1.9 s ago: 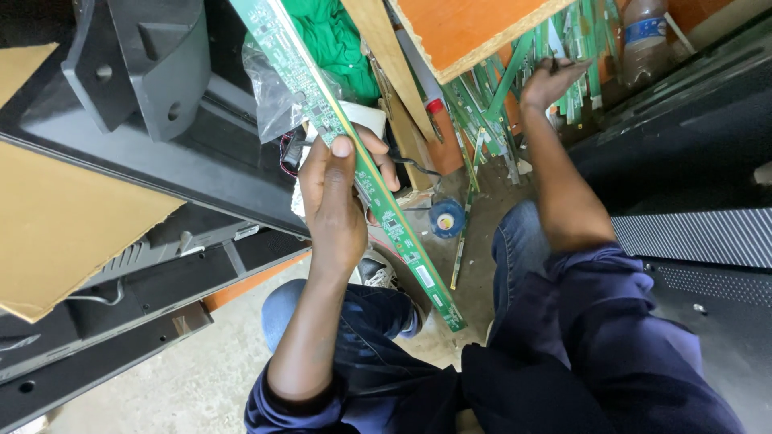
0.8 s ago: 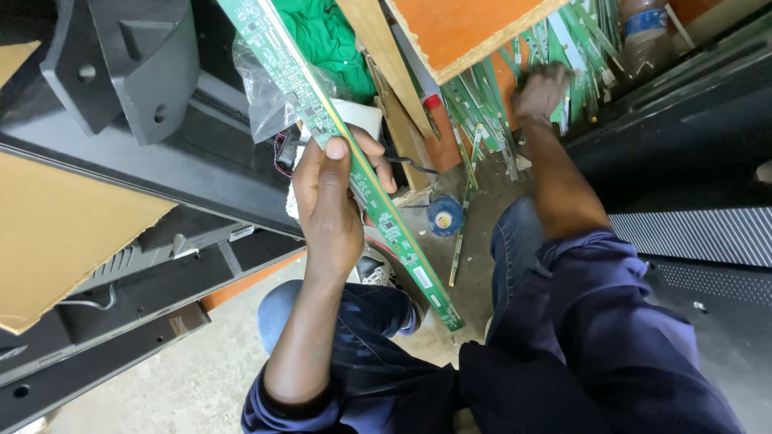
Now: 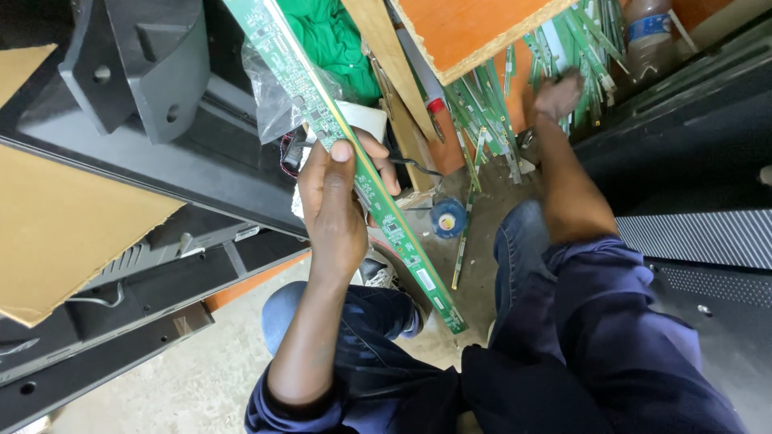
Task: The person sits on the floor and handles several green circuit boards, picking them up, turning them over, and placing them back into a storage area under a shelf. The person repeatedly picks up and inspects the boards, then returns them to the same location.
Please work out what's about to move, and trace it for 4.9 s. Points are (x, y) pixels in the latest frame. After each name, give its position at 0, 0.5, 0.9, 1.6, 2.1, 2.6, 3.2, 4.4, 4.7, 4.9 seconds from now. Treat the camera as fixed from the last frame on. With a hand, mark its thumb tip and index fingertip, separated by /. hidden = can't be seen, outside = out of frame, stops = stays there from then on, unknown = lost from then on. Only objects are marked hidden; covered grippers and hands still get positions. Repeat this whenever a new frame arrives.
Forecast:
long wide green circuit board with gold edge: (356, 166) (358, 166) (356, 166) (361, 167) (357, 168) (354, 170) (357, 168) (357, 167) (367, 163) (374, 161)
green circuit strip with pale patch: hidden hidden hidden hidden hidden hidden (490, 68) (499, 69) (502, 69) (512, 62)
left hand: (339, 145)/(382, 155) (343, 144)/(383, 156) (341, 143)/(382, 154) (346, 144)/(387, 154) (342, 147)/(383, 154) (338, 147)/(379, 154) (339, 146)/(382, 156) (337, 140)/(381, 151) (346, 130)/(389, 143) (354, 128)/(399, 143)
right hand: (545, 78)/(561, 72) (470, 100)/(481, 91) (494, 79)/(486, 78) (478, 98)/(481, 96) (482, 97)/(482, 96) (469, 105)/(475, 96) (493, 84)/(491, 72) (487, 79)/(506, 81) (492, 82)/(513, 83) (508, 78)/(515, 76)

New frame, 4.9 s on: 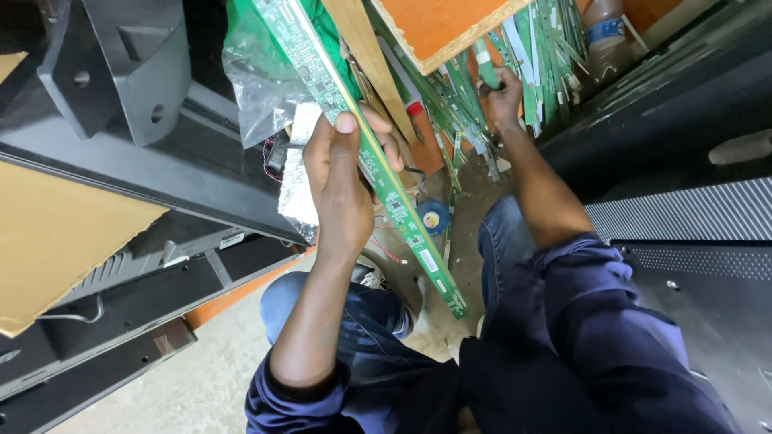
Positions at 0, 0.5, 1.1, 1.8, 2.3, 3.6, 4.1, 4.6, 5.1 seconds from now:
green circuit strip with white labels: hidden hidden hidden (474, 95) (493, 71) hidden hidden hidden hidden
right hand: (482, 81)/(488, 78) (507, 81)/(520, 68) (490, 83)/(483, 82) (476, 73)/(453, 77) (503, 87)/(514, 55) (460, 115)/(454, 115) (466, 112)/(468, 106) (484, 102)/(498, 99) (468, 112)/(476, 126)

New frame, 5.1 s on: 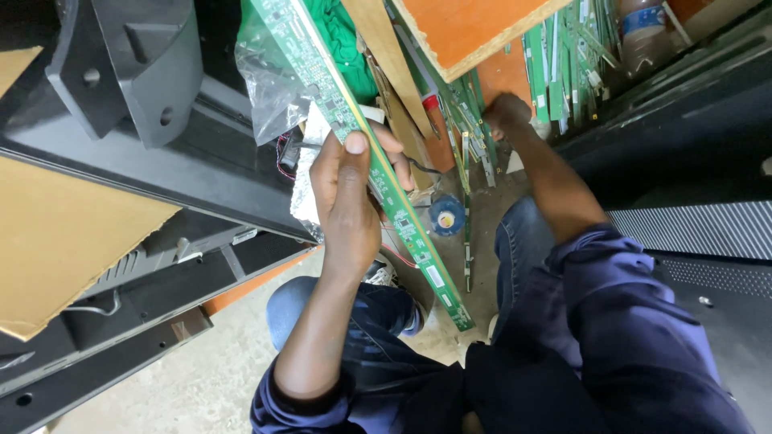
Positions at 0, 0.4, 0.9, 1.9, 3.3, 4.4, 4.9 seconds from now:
dark green circuit strip: hidden (482, 95) (476, 121) (518, 60) hidden hidden hidden
flat green circuit strip: hidden hidden hidden hidden (468, 84) (459, 113) (526, 58)
right hand: (486, 109)/(493, 123) (485, 123)/(499, 119) (471, 106)/(466, 112) (507, 92)/(520, 74) (472, 104)/(476, 104) (458, 158)/(450, 153) (523, 94)/(515, 85)

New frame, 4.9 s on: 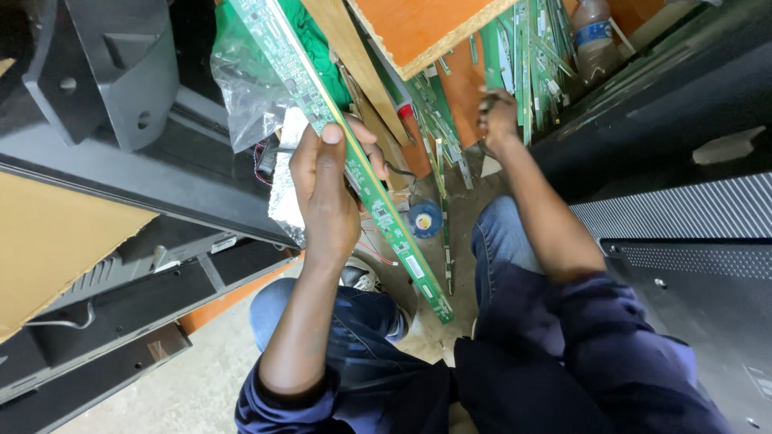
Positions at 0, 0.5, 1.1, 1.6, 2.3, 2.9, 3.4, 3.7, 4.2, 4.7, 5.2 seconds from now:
narrow green circuit strip: hidden hidden (439, 100) (444, 88) (518, 61) hidden hidden hidden hidden hidden hidden
thin green circuit strip: hidden hidden hidden hidden hidden hidden (440, 86) (460, 74) (487, 66) (500, 60) hidden
right hand: (491, 100)/(483, 92) (492, 94)/(487, 87) (443, 127)/(445, 126) (445, 97)/(443, 93) (524, 79)/(528, 75) (437, 133)/(444, 127) (448, 100)/(440, 92) (472, 92)/(467, 93) (496, 74)/(482, 89) (504, 74)/(493, 68) (532, 73)/(524, 69)

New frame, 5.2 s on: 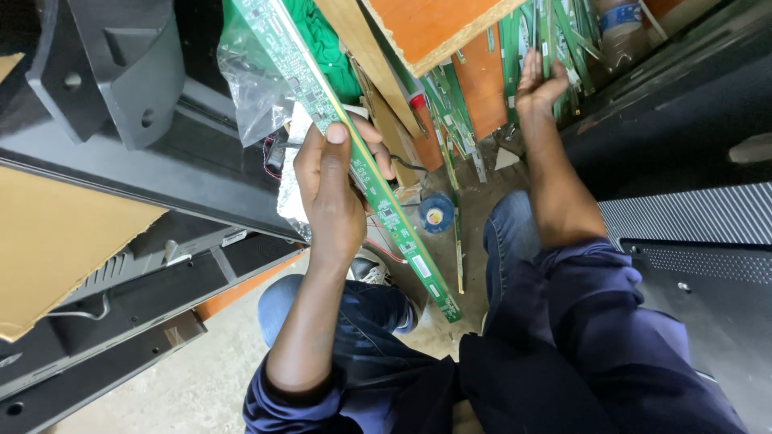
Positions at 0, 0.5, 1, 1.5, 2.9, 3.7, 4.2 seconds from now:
green circuit strip with white sticker: hidden hidden hidden (451, 83) (446, 102) (476, 59) (509, 37)
right hand: (552, 59)/(545, 55) (553, 73)/(587, 77) (441, 116)/(459, 102) (439, 122)/(447, 113) (449, 114)/(454, 98) (489, 77)/(481, 65) (495, 73)/(509, 53)

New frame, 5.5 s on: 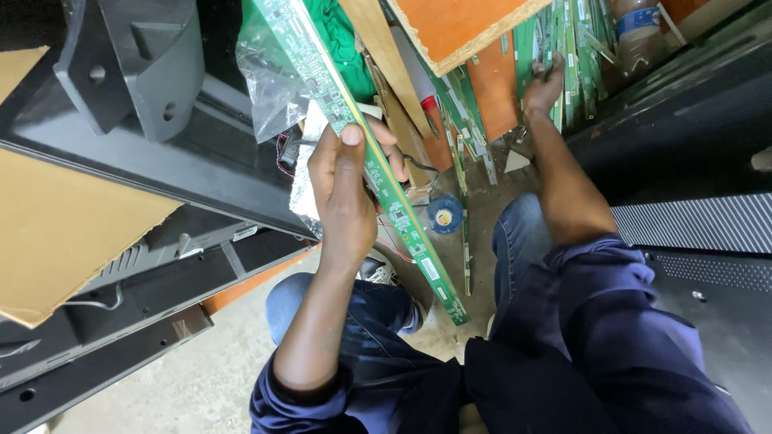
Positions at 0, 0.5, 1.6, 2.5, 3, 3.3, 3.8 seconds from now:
pale green circuit strip: hidden (457, 100) (455, 111) (476, 90) (503, 60) (544, 50) hidden
left hand: (352, 130)/(391, 142) (349, 131)/(390, 140) (347, 128)/(389, 137) (348, 128)/(392, 135) (350, 127)/(391, 139) (353, 131)/(391, 145) (347, 149)/(386, 162)
right hand: (549, 65)/(554, 53) (458, 115)/(468, 103) (456, 110)/(453, 98) (478, 101)/(473, 90) (506, 86)/(503, 72) (541, 89)/(560, 68) (478, 96)/(486, 66)

